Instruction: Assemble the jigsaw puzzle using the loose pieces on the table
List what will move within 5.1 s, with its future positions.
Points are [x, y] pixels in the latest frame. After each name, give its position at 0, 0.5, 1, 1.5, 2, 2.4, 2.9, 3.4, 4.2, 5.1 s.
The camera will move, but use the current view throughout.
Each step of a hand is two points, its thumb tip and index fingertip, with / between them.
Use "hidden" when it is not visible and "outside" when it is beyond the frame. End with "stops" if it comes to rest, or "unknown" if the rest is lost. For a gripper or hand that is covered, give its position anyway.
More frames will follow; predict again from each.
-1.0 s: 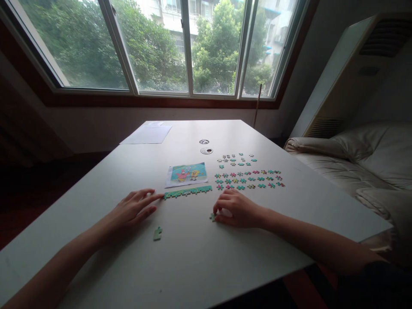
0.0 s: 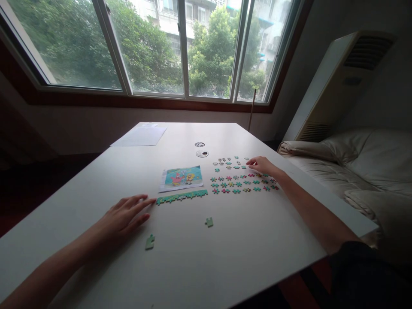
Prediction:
teal jigsaw edge piece: [244, 167] [244, 167] [184, 200] [166, 210] [162, 211] [164, 210] [159, 209] stops
left hand: [146, 215]/[154, 199] [146, 215]/[155, 199] [156, 209]/[158, 208] [166, 212]/[166, 215] [161, 210]/[161, 215] [159, 210]/[160, 214] [144, 208]/[154, 205] [143, 210]/[160, 207] [140, 212]/[159, 207] [139, 212]/[158, 212]
right hand: [249, 166]/[246, 165] [244, 168]/[243, 167] [189, 200]/[189, 196] [168, 213]/[174, 207] [172, 211]/[170, 210] [173, 210]/[171, 212] [167, 207]/[165, 208] [166, 205]/[164, 207] [168, 202]/[164, 204] [207, 199]/[202, 200]

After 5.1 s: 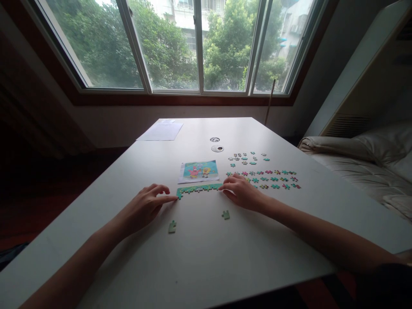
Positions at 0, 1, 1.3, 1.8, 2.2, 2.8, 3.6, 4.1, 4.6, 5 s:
right hand: [224, 191]/[219, 192] [214, 194]/[210, 195] [190, 196]/[187, 197] [184, 193]/[186, 196] [184, 192]/[186, 193] [183, 191]/[186, 192] [183, 194]/[183, 196] [211, 179]/[208, 180] [269, 160]/[264, 157] [268, 163]/[267, 163]

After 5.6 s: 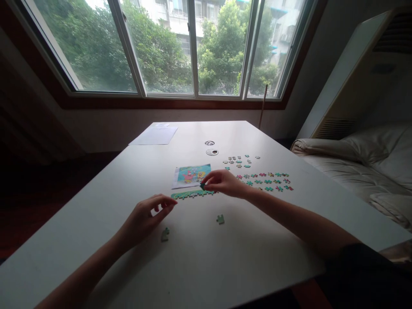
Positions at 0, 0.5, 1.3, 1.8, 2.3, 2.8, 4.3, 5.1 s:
teal jigsaw edge piece: [203, 185] [181, 204] [177, 205] [170, 212] stops
left hand: [173, 206]/[176, 205] [181, 206]/[181, 210] [167, 205]/[169, 203] [160, 207]/[170, 208] [161, 209]/[172, 210] stops
right hand: [205, 188]/[202, 186] [183, 208]/[183, 202] [182, 210]/[180, 204] [174, 211]/[171, 209] [175, 211]/[171, 210] [185, 204]/[177, 206] [223, 192]/[217, 193] [223, 193]/[216, 193]

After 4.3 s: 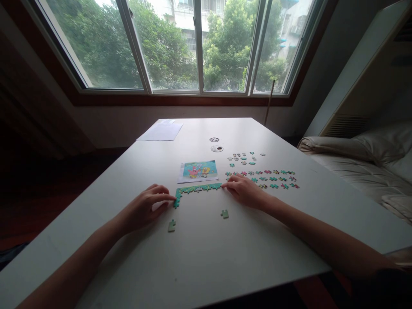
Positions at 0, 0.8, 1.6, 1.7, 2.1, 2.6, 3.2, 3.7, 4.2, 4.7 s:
teal jigsaw edge piece: [232, 165] [232, 165] [232, 165] [232, 165] [232, 165] [226, 165] [187, 207] [184, 198] [185, 200] [189, 197]
left hand: [168, 202]/[177, 202] [168, 203]/[177, 203] [168, 201]/[175, 203] [168, 200]/[175, 203] [167, 199]/[174, 201] [169, 200]/[177, 202] [184, 208]/[185, 209] [183, 198]/[181, 204] [183, 201]/[181, 206] [171, 192]/[172, 195]
right hand: [228, 188]/[221, 188] [227, 188]/[221, 188] [238, 168]/[234, 166] [238, 166]/[235, 164] [231, 165]/[232, 165] [227, 166]/[225, 165] [189, 205]/[183, 197] [192, 199]/[192, 196] [191, 201]/[190, 200] [196, 198]/[195, 199]

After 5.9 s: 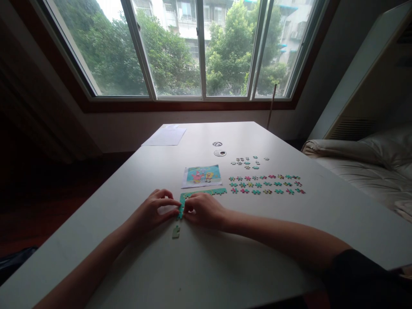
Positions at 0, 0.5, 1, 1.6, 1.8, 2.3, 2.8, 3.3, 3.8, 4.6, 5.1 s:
left hand: [178, 210]/[181, 206] [178, 211]/[181, 206] [178, 210]/[180, 206] [176, 211]/[180, 208] [175, 211]/[179, 208] [173, 208]/[175, 194] stops
right hand: [185, 214]/[186, 216] [186, 214]/[184, 212] [185, 213]/[186, 216] [218, 210]/[215, 212] [218, 219]/[215, 215] [204, 228]/[203, 225] [176, 237]/[179, 228] [178, 235]/[176, 229] [181, 227]/[180, 224] [182, 229]/[182, 224] [228, 210]/[224, 208]

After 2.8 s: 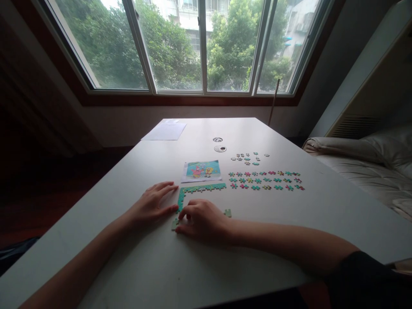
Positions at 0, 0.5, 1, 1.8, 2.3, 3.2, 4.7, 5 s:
right hand: [176, 231]/[179, 222] [178, 229]/[176, 222] [181, 221]/[180, 218] [182, 223]/[182, 218] [228, 206]/[224, 203] [229, 194]/[222, 189] [230, 204]/[226, 196] [228, 213]/[225, 206]

